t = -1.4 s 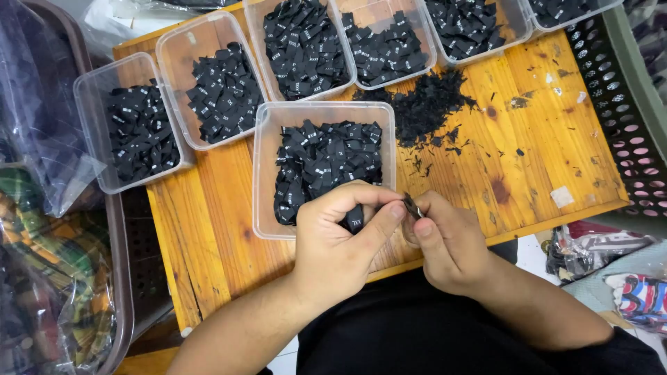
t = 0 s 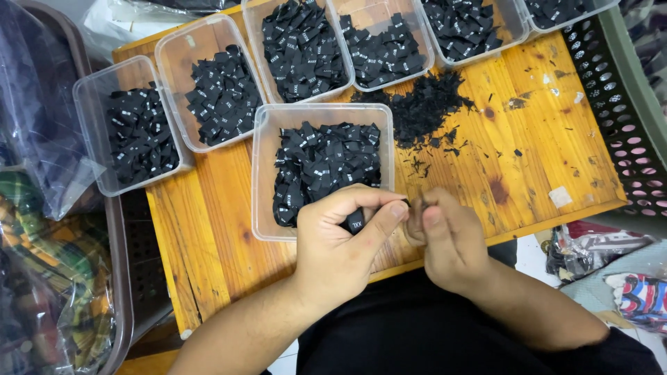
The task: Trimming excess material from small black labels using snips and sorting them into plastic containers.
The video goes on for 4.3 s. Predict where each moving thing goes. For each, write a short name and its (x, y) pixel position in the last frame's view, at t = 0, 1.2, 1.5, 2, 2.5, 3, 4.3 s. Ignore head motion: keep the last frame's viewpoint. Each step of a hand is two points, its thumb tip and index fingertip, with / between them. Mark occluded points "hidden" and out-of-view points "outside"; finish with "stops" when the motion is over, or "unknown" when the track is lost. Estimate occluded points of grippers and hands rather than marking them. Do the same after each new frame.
black thread snips: (420, 208) (411, 209) (411, 208) (414, 206) (425, 184) (432, 191) (440, 207)
bunch of black labels: (353, 221) (352, 220) (352, 221) (350, 219) (314, 184) (278, 149) (375, 225)
small black label: (404, 201) (399, 199) (400, 199) (400, 197) (205, 82) hidden hidden
left hand: (401, 206)/(402, 202) (395, 205)/(395, 200) (395, 205)/(397, 202) (395, 203)/(397, 196) (206, 89)/(198, 82) (279, 162)/(306, 112) (388, 228)/(403, 160)
right hand: (429, 214)/(418, 234) (416, 225)/(405, 229) (416, 220)/(406, 228) (422, 220)/(409, 229) (439, 188)/(414, 208) (443, 199)/(423, 210) (401, 216)/(406, 215)

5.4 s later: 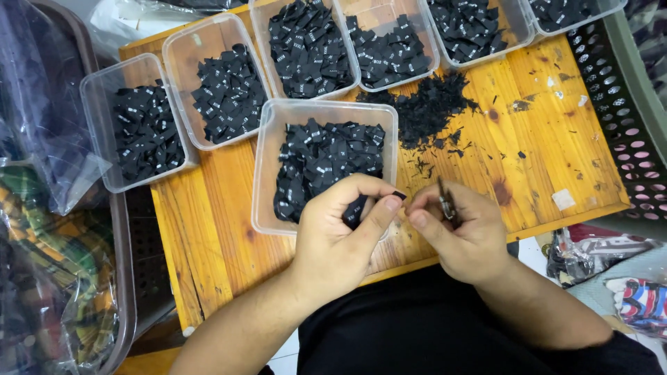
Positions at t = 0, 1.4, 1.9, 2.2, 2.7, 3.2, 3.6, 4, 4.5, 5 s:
black thread snips: (447, 203) (415, 216) (419, 215) (443, 202) (454, 204) (454, 209) (468, 203) (466, 205) (430, 205) (415, 211)
bunch of black labels: (354, 213) (358, 227) (365, 229) (363, 225) (357, 217) (369, 238) (357, 219) (365, 223) (356, 218) (353, 220)
small black label: (398, 195) (402, 209) (408, 210) (416, 210) (404, 202) (412, 221) (413, 210) (417, 211) (400, 202) (395, 202)
left hand: (395, 200)/(396, 198) (399, 210)/(400, 217) (406, 211)/(407, 218) (412, 213)/(421, 204) (402, 204)/(400, 197) (414, 225)/(421, 217) (406, 211)/(408, 210) (416, 217)/(416, 196) (397, 204)/(398, 203) (391, 204)/(393, 203)
right hand: (414, 213)/(414, 214) (423, 231)/(414, 231) (426, 228)/(423, 233) (452, 217)/(426, 219) (413, 217)/(413, 198) (421, 225)/(430, 227) (426, 221)/(426, 211) (423, 217)/(426, 216) (439, 219)/(419, 215) (425, 225)/(413, 222)

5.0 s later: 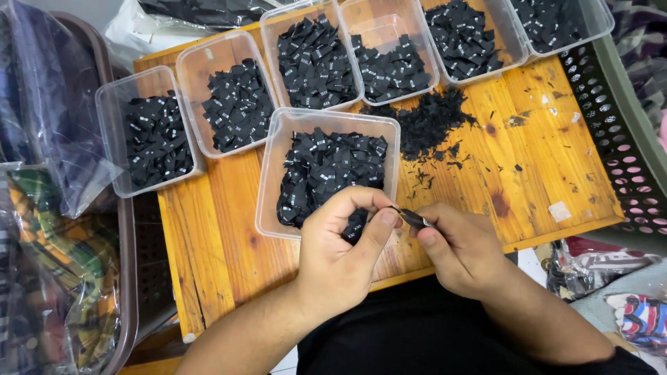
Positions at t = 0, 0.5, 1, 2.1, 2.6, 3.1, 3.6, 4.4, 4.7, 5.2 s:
black thread snips: (414, 219) (413, 218) (459, 183) (454, 181) (449, 204) (461, 205) (422, 207) (413, 208) stops
bunch of black labels: (354, 225) (353, 226) (338, 220) (333, 176) (381, 213) (382, 220) (360, 211) (359, 219) stops
small black label: (395, 208) (393, 209) (386, 197) hidden hidden hidden hidden hidden hidden hidden
small black label: hidden hidden hidden hidden (403, 212) (407, 212) (394, 196) (401, 200) stops
left hand: (391, 210)/(393, 210) (390, 211)/(391, 209) (378, 202)/(386, 187) (339, 188)/(364, 146) (398, 214)/(409, 165) (408, 220)/(418, 207) (391, 200)/(393, 196) (396, 206)/(399, 203) stops
right hand: (423, 232)/(411, 230) (419, 232)/(412, 229) (469, 190)/(437, 197) (467, 181)/(434, 185) (411, 215)/(414, 201) (414, 214)/(420, 210) (433, 219)/(417, 227) (424, 223)/(413, 223) stops

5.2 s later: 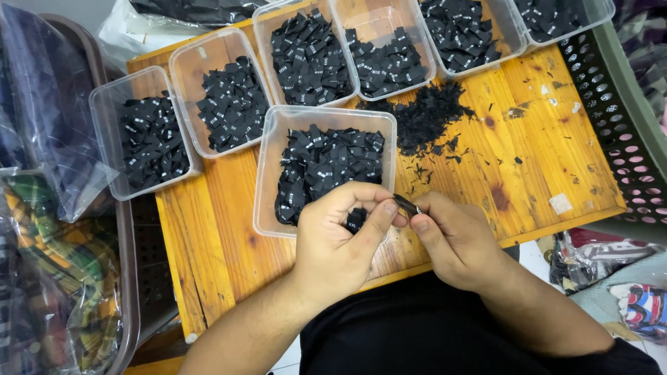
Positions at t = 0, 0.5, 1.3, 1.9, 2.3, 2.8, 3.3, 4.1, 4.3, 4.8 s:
black thread snips: (407, 205) (448, 201) (457, 194) (432, 202) (424, 211) (420, 214) (419, 214) (440, 168) (447, 169) (452, 184)
bunch of black labels: (355, 219) (362, 224) (358, 218) (362, 224) (355, 221) (355, 224) (355, 224) (227, 158) (199, 144) (363, 198)
small black label: (395, 198) (404, 205) (411, 216) (402, 213) (397, 205) (398, 207) (398, 207) hidden hidden hidden
left hand: (393, 204)/(394, 201) (404, 212)/(400, 201) (384, 206)/(406, 201) (405, 218)/(406, 216) (399, 211)/(407, 211) (400, 214)/(405, 212) (398, 212)/(403, 215) (218, 106)/(222, 107) (189, 101)/(209, 93) (375, 201)/(385, 153)
right hand: (417, 219)/(411, 221) (434, 213)/(419, 201) (426, 208)/(426, 219) (447, 211)/(417, 212) (434, 223)/(416, 213) (426, 225)/(412, 220) (421, 225)/(413, 222) (455, 167)/(425, 180) (461, 168)/(429, 179) (466, 194)/(432, 189)

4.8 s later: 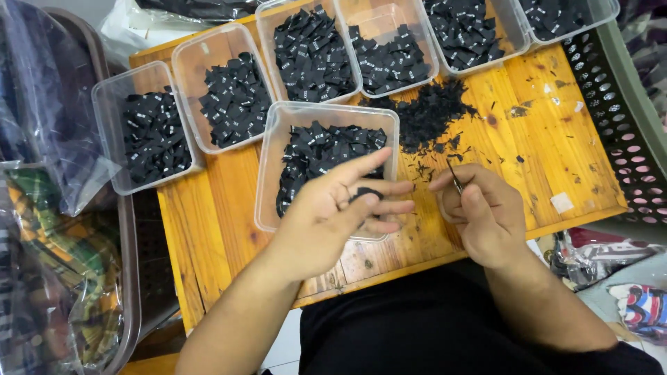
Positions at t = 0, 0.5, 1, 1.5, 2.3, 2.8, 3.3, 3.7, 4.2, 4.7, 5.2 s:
black thread snips: (455, 181) (452, 203) (448, 200) (451, 198) (406, 201) (405, 200) (408, 199) (433, 179) (439, 188) (444, 200) (444, 202)
bunch of black labels: (366, 195) (377, 209) (376, 211) (365, 214) (352, 211) (352, 214) (353, 215) (360, 213) (368, 210) (374, 208) (376, 214)
small black label: hidden (398, 209) (404, 203) (406, 196) (389, 188) (390, 189) (391, 190) (300, 129) hidden hidden hidden
left hand: (378, 197)/(388, 149) (391, 220)/(408, 168) (397, 212)/(406, 168) (402, 202)/(405, 199) (385, 193)/(388, 191) (388, 194)/(393, 194) (389, 196)/(392, 193) (299, 140)/(296, 134) (259, 140)/(277, 89) (383, 220)/(416, 171) (387, 220)/(413, 168)
right hand: (469, 191)/(435, 187) (415, 215)/(419, 203) (419, 210)/(420, 204) (428, 205)/(423, 191) (416, 217)/(405, 214) (416, 216)/(405, 213) (417, 214)/(407, 213) (445, 193)/(426, 201) (450, 200)/(428, 205) (415, 208)/(412, 191) (405, 207)/(406, 207)

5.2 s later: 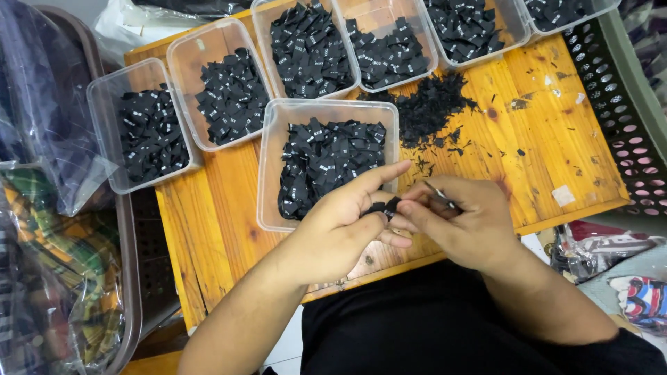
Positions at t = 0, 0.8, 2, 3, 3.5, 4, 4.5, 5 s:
black thread snips: (443, 198) (463, 190) (422, 200) (414, 204) (414, 204) (414, 206) (458, 195) (464, 179)
bunch of black labels: (374, 210) (349, 199) (350, 209) (353, 218) (351, 220) (355, 222) (360, 224) (366, 222)
small black label: (393, 205) (400, 191) (397, 189) (403, 196) (402, 196) (406, 199) (408, 197) (420, 191)
left hand: (385, 217)/(411, 164) (395, 194)/(393, 184) (392, 193)/(395, 190) (400, 200)/(402, 195) (399, 202)/(402, 197) (402, 203)/(403, 198) (407, 205)/(412, 188) (418, 216)/(411, 201)
right hand: (403, 204)/(405, 203) (424, 197)/(422, 181) (430, 217)/(419, 229) (419, 221)/(416, 227) (417, 220)/(417, 230) (416, 219)/(420, 232) (443, 215)/(427, 196) (434, 190)/(438, 203)

